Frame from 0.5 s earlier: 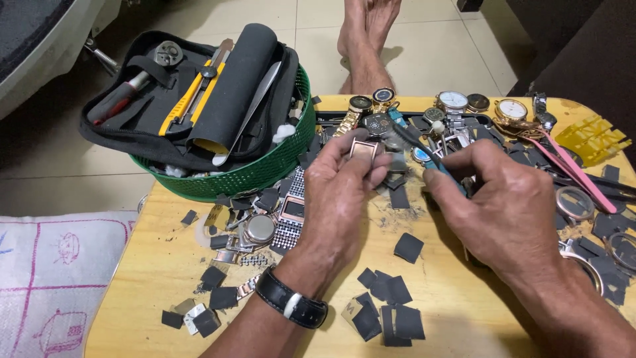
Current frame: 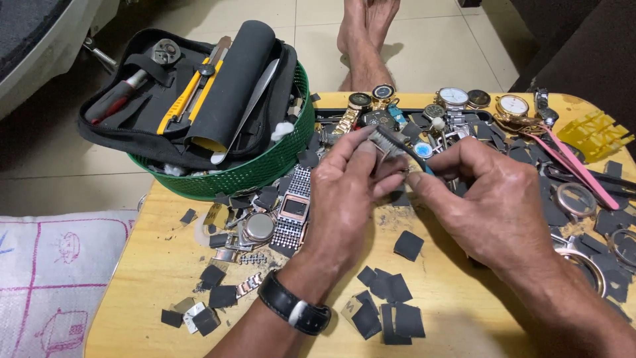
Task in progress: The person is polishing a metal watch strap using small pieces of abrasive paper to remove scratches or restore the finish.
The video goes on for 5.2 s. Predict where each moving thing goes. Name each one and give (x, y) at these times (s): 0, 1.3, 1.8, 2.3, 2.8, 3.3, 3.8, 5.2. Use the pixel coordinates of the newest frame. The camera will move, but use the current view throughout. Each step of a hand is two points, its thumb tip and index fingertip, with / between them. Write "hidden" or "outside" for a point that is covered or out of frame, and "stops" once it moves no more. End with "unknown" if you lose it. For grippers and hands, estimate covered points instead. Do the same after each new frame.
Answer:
blue and black toothbrush: (421, 163) (400, 183) (445, 206) (515, 240) stops
rectangular rose-gold watch case: (379, 151) hidden hidden hidden hidden hidden hidden (305, 240)
small dark abrasive paper piece: hidden hidden hidden hidden (404, 178) (422, 164) (404, 168) (406, 173)
small metal watch strap piece: hidden hidden hidden hidden hidden hidden (383, 155) (393, 182)
left hand: (372, 148)/(381, 124) (345, 201)/(340, 196) (376, 216)/(367, 188) (379, 214)/(377, 188) (351, 157)/(341, 135) (360, 178)/(352, 135) (390, 165)/(389, 156) (394, 184)/(403, 184)
right hand: (420, 179)/(433, 174) (412, 188)/(416, 191) (464, 136)/(479, 133) (402, 183)/(402, 167) (396, 190)/(401, 173) (423, 177)/(426, 154) (418, 168)/(412, 152) (414, 173)/(411, 155)

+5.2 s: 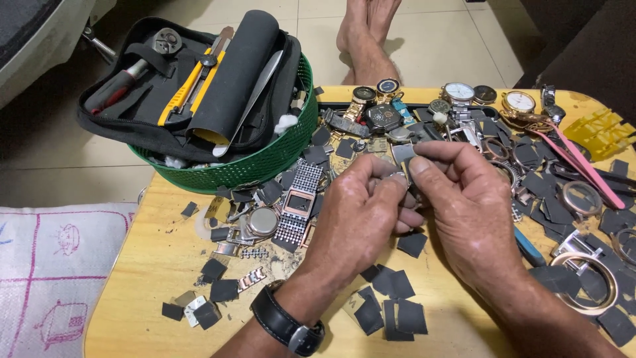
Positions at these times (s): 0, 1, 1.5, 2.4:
small dark abrasive paper piece: (409, 171) (401, 175) stops
left hand: (398, 181)/(407, 182) (389, 173)/(402, 188) (383, 176)/(394, 192) (389, 181)/(396, 198)
right hand: (418, 171)/(414, 152) (410, 176)/(400, 168) (405, 178)/(401, 172) (411, 174)/(408, 168)

